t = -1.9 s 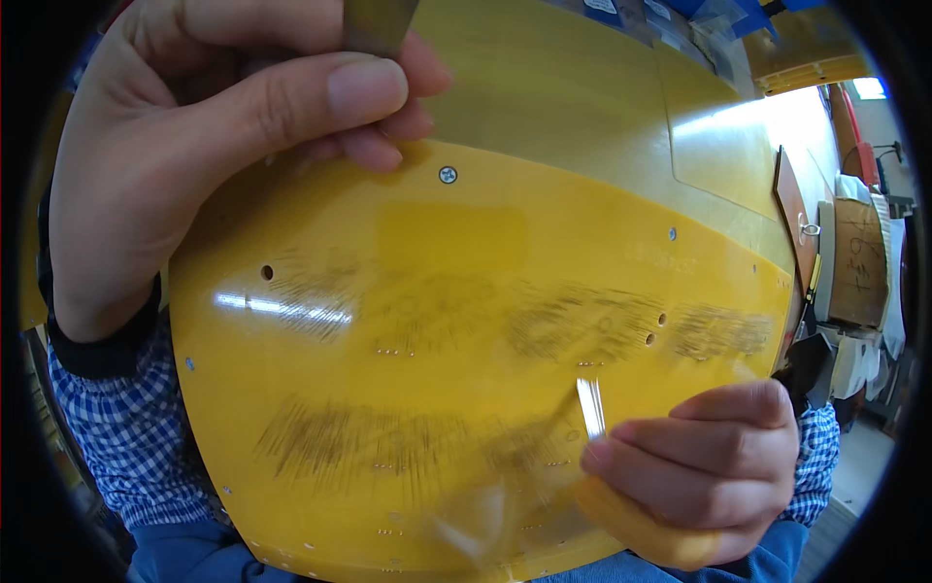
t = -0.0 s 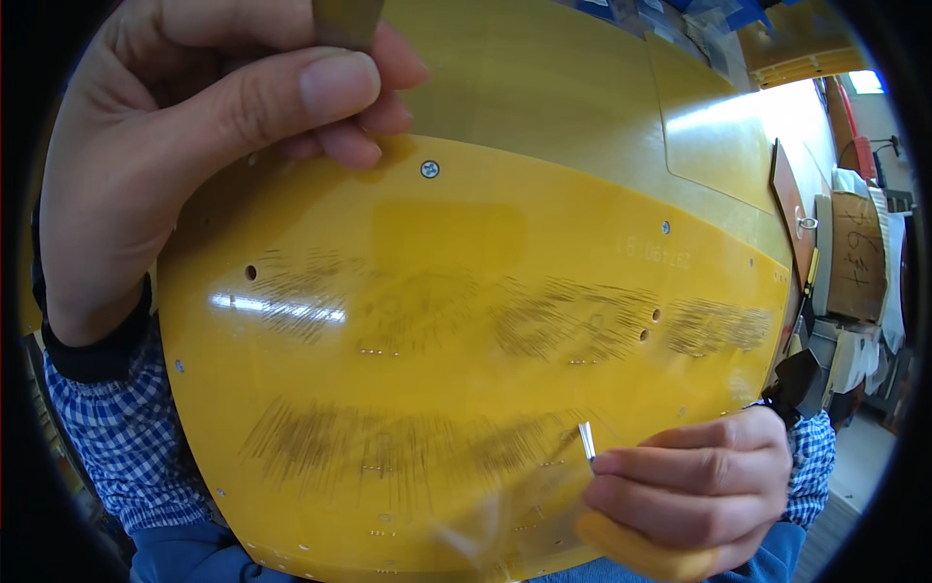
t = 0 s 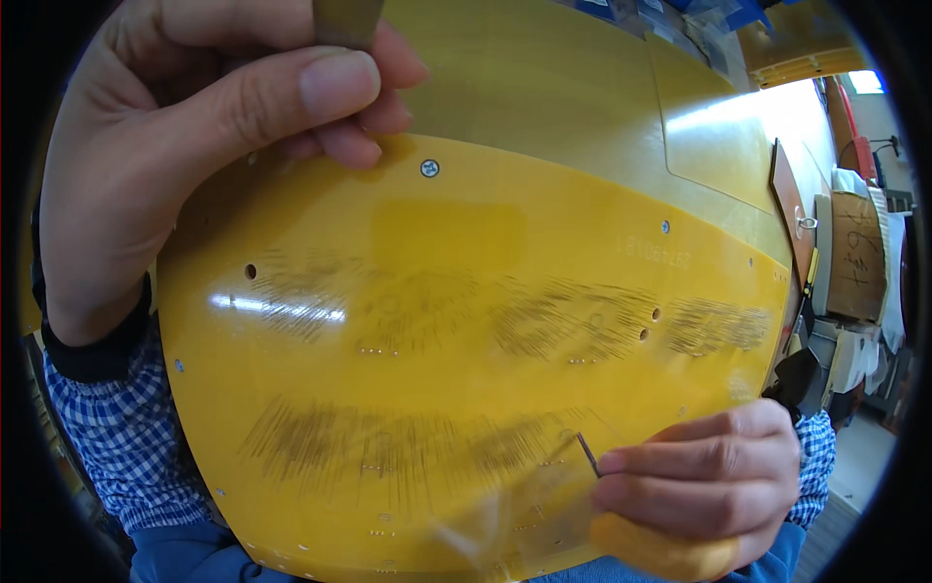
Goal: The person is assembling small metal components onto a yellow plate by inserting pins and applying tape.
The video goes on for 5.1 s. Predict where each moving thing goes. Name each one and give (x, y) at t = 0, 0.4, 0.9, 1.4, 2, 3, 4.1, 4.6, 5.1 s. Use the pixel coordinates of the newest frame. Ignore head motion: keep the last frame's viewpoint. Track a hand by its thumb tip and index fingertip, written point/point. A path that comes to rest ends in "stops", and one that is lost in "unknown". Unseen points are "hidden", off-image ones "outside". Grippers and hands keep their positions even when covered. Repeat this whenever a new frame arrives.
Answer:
thick bundle of metal pins: hidden (355, 19) (350, 32) (375, 21) (384, 22) (360, 22) (348, 19) stops
small bunch of metal pins: (588, 455) (604, 408) (572, 445) (577, 430) (583, 419) (589, 433) (598, 429) (603, 436) (608, 424)
right hand: (625, 529)/(611, 514) (611, 478)/(593, 490) (608, 520)/(611, 523) (572, 485)/(579, 495) (570, 497)/(578, 498) (605, 493)/(597, 501) (624, 487)/(611, 505) (630, 491)/(623, 499) (628, 471)/(609, 495)

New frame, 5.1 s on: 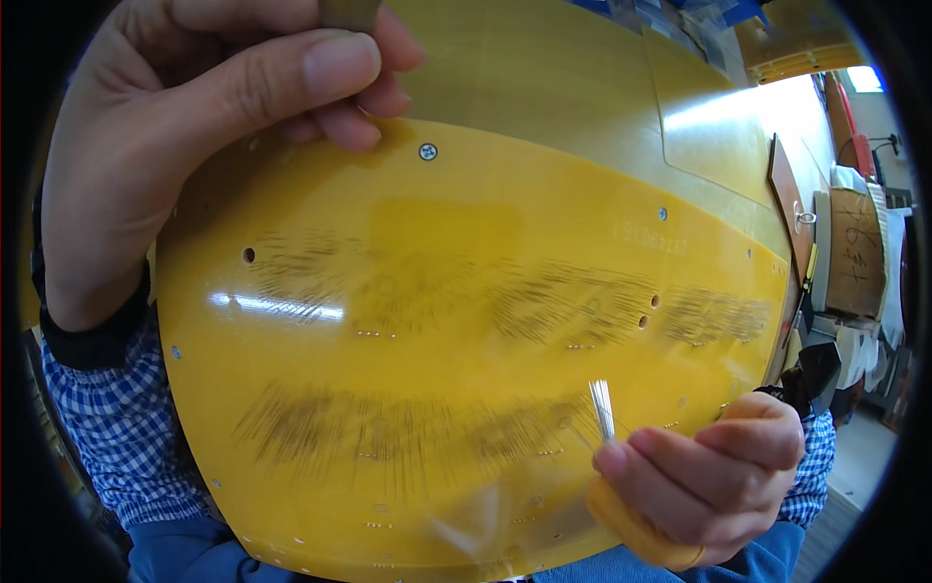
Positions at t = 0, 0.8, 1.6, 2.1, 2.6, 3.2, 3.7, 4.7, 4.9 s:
thick bundle of metal pins: (344, 13) (349, 11) (308, 14) (307, 22) (306, 18) (305, 12) (303, 13) (310, 4) (293, 18)
small bunch of metal pins: (603, 411) (605, 411) (610, 422) (607, 428) (606, 428) (616, 425) (615, 420) (626, 393) (622, 428)
right hand: (624, 458)/(605, 482) (633, 458)/(614, 473) (635, 465)/(623, 484) (636, 510)/(628, 499) (632, 485)/(632, 491) (644, 477)/(629, 494) (647, 472)/(633, 486) (651, 477)/(637, 490) (653, 478)/(640, 490)

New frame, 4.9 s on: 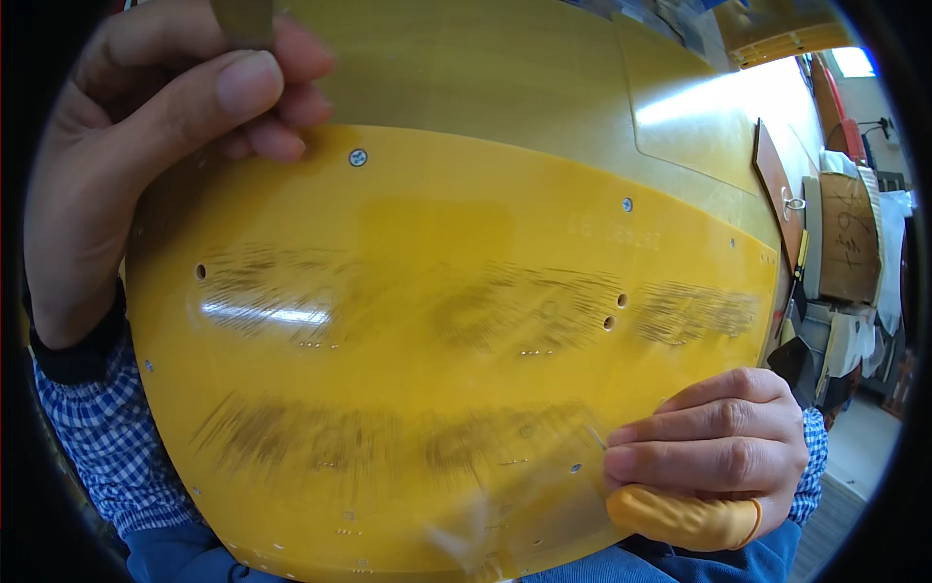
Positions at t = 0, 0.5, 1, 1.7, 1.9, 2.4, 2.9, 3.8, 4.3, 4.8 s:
thick bundle of metal pins: (245, 23) (252, 16) (262, 14) (292, 12) (283, 25) (289, 17) (285, 17) (305, 17) (301, 6) (301, 21)
small bunch of metal pins: (599, 440) (618, 451) (597, 417) (602, 423) (607, 456) (595, 432) (592, 443) (596, 419) (590, 455) (594, 422)
left hand: (233, 80)/(248, 99) (236, 75)/(255, 96) (238, 72)/(253, 92) (261, 65)/(278, 76) (251, 69)/(272, 81) (251, 71)/(273, 78) (252, 64)/(272, 77) (259, 62)/(275, 76) (252, 52)/(274, 59) (254, 66)/(281, 67)
right hand: (632, 493)/(617, 506) (636, 492)/(627, 506) (626, 486)/(609, 497) (620, 490)/(601, 496) (627, 505)/(609, 513) (620, 494)/(594, 505) (614, 500)/(592, 510) (601, 497)/(592, 498) (606, 513)/(610, 525) (601, 497)/(602, 507)

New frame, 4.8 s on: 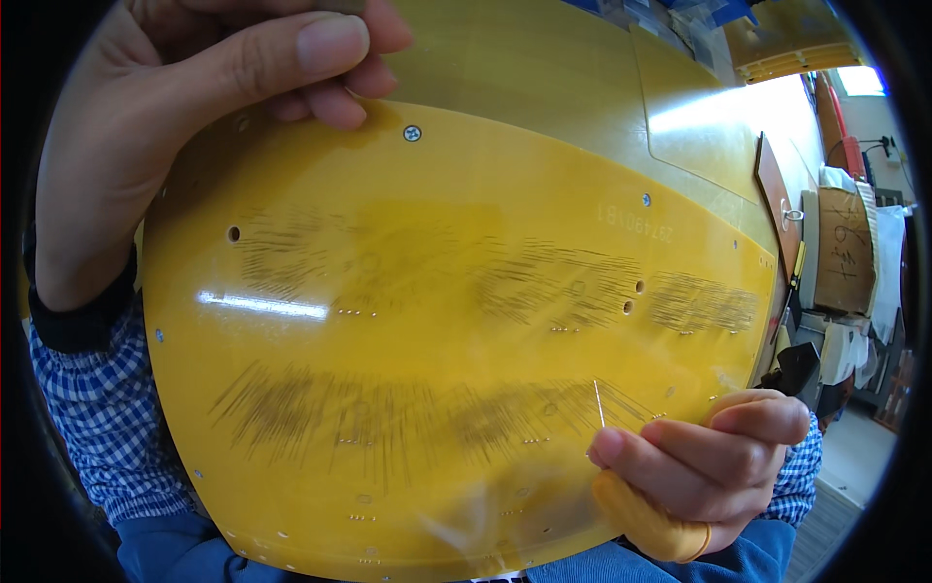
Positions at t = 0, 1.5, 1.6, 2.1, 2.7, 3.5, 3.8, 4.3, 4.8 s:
small bunch of metal pins: (600, 405) (602, 424) (602, 424) hidden hidden hidden hidden hidden hidden
thin translucent yellow sheet: (702, 109) (702, 109) (702, 109) (702, 109) (749, 89) (769, 189) (561, 233) (579, 214) (624, 202)
left hand: (292, 43)/(314, 49) (302, 43)/(314, 53) (300, 45)/(311, 55) (340, 45)/(364, 51) unknown
right hand: (609, 478)/(610, 489) (604, 486)/(612, 486) (609, 479)/(614, 482) (774, 202)/(782, 174) (781, 89)/(779, 65) (800, 175)/(784, 144) (692, 154)/(671, 112) (701, 163)/(683, 135) (732, 158)/(715, 131)

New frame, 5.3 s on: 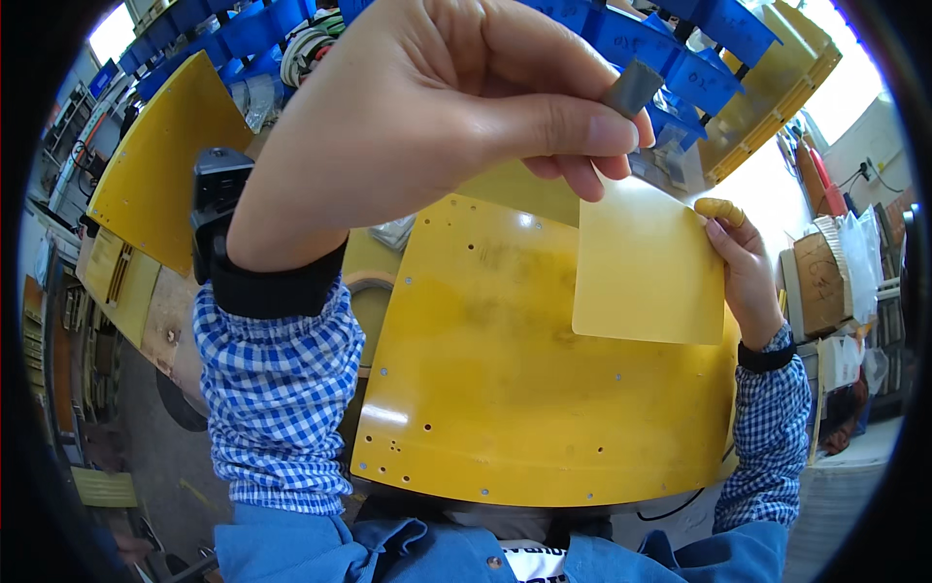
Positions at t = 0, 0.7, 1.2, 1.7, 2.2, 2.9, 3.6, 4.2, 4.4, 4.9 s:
thick bundle of metal pins: (632, 90) outside (516, 226) (499, 343) (495, 300) (538, 271) (544, 253) (536, 211) (532, 205) (531, 206)
thin translucent yellow sheet: (650, 267) (562, 281) (559, 280) (654, 314) (666, 202) (644, 215) stops
small bunch of metal pins: hidden hidden hidden hidden hidden hidden (561, 265) (496, 376) (489, 384) (484, 378)
left hand: (595, 130)/(628, 128) (507, 5)/(535, 12) (426, 186)/(471, 181) (478, 326)/(511, 326) (480, 296)/(516, 289) (523, 283)/(545, 263) (521, 276)/(533, 252) (499, 229)/(514, 221) (504, 226)/(516, 210) (507, 227)/(521, 206)
right hand: (710, 221)/(696, 206) (640, 225)/(627, 210) (637, 226)/(625, 209) (721, 269)/(713, 253) (728, 203)/(716, 193) (582, 271)/(594, 191) (574, 287)/(589, 207) (511, 425)/(502, 417) (518, 445)/(510, 404) (496, 441)/(496, 419)

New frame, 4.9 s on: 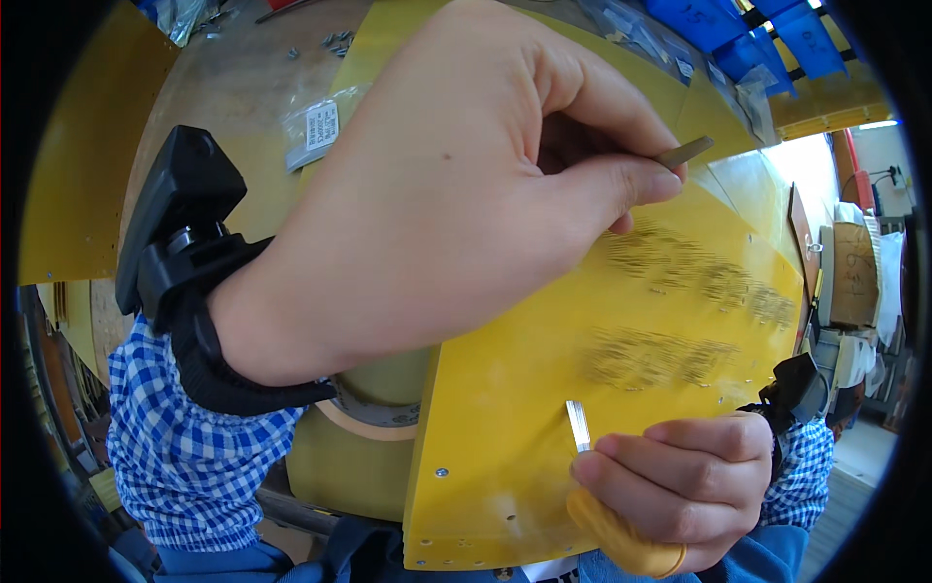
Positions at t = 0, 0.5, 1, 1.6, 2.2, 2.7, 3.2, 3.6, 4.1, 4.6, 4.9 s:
small bunch of metal pins: (578, 427) (589, 449) (588, 435) (590, 432) (576, 452) (577, 428) (586, 435) (581, 435) (602, 457) (610, 424) (615, 412)
left hand: (636, 180)/(661, 146) (648, 177)/(662, 139) (645, 171)/(659, 136) (642, 167)/(660, 142) (662, 175)/(678, 142) (655, 167)/(671, 138) (659, 165)/(662, 133) (640, 164)/(654, 136) stops
right hand: (603, 527)/(607, 503) (622, 508)/(605, 505) (622, 485)/(605, 489) (603, 501)/(600, 495) (603, 522)/(603, 508) (614, 484)/(590, 496) (607, 500)/(590, 502) (614, 492)/(595, 495) (649, 498)/(627, 503) (639, 476)/(617, 483) (639, 470)/(620, 474)

